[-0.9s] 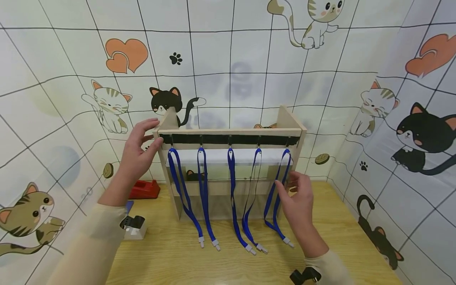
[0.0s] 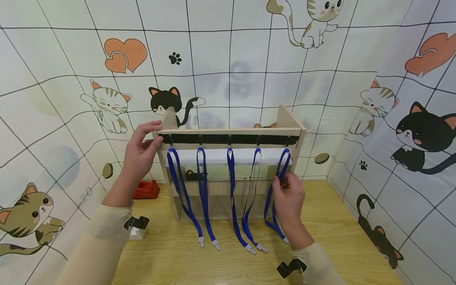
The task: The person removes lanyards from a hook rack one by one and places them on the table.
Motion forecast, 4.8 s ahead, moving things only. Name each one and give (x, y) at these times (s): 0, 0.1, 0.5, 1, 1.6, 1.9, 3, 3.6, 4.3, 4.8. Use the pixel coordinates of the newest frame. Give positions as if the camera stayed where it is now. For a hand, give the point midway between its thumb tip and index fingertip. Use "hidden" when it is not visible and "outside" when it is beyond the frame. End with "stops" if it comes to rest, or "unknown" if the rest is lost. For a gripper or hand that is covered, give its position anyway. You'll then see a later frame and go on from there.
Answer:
blue lanyard with white clip: (272, 198) (272, 198) (274, 198) (284, 199) (310, 182) (322, 175) (320, 166) (317, 182) (313, 196) (311, 198)
right hand: (281, 179) (280, 180) (281, 181) (295, 169) (322, 149) (332, 140) (331, 141) (322, 156) (316, 177) (311, 190)

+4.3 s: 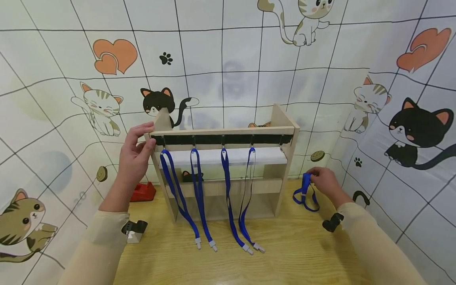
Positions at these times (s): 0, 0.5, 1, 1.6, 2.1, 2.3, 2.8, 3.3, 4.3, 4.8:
blue lanyard with white clip: (247, 200) (247, 200) (247, 200) (247, 200) (247, 200) (247, 200) (247, 200) (245, 199) (254, 199) (271, 194)
right hand: (312, 175) (307, 188) (309, 190) (310, 187) (296, 174) (285, 169) (259, 162) (251, 160) (260, 159) (288, 153)

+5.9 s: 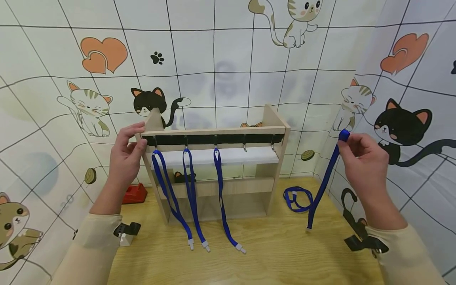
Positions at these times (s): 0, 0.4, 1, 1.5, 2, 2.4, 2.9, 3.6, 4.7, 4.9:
blue lanyard with white clip: (324, 181) (324, 191) (308, 209) (308, 222) (306, 226) (301, 227) (299, 227) (304, 227) stops
right hand: (344, 142) (340, 151) (332, 176) (321, 198) (306, 215) (301, 221) (299, 223) (289, 209) (222, 166) (219, 167)

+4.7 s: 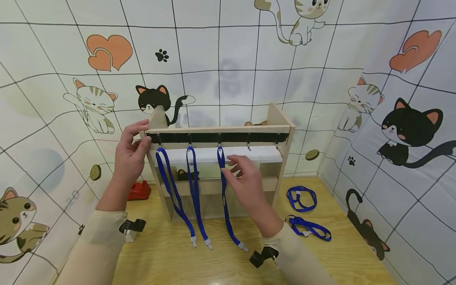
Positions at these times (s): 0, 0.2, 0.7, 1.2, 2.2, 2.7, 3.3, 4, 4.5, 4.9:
blue lanyard with white clip: (224, 198) (224, 198) (224, 199) (233, 197) (292, 188) (297, 195) (287, 213) (284, 238) (279, 241) (276, 242)
right hand: (226, 165) (223, 165) (223, 168) (232, 164) (301, 155) (305, 162) (300, 190) (295, 216) (284, 227) (279, 233)

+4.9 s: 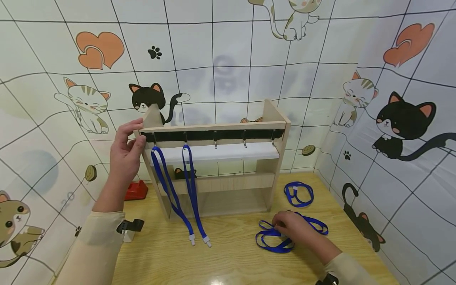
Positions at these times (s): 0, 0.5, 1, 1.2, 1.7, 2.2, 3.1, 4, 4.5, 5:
blue lanyard with white clip: (192, 195) (192, 195) (192, 195) (192, 195) (192, 195) (192, 195) (187, 197) (191, 196) (206, 192) (234, 189)
right hand: (277, 229) (275, 228) (269, 215) (255, 206) (215, 178) (191, 166) (182, 173) (190, 170) (207, 161) (237, 154)

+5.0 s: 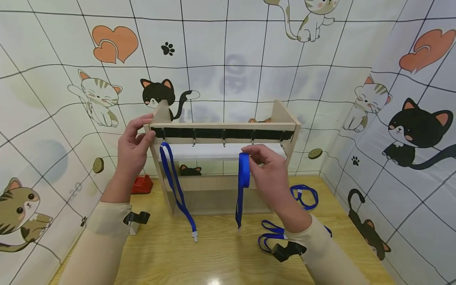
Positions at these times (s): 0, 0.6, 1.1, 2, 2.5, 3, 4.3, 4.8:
blue lanyard with white clip: (242, 188) (245, 195) (251, 203) (253, 225) (245, 236) (241, 241) (233, 243) (233, 243)
right hand: (246, 154) (253, 163) (259, 170) (251, 194) (240, 213) (237, 227) (226, 218) (191, 179)

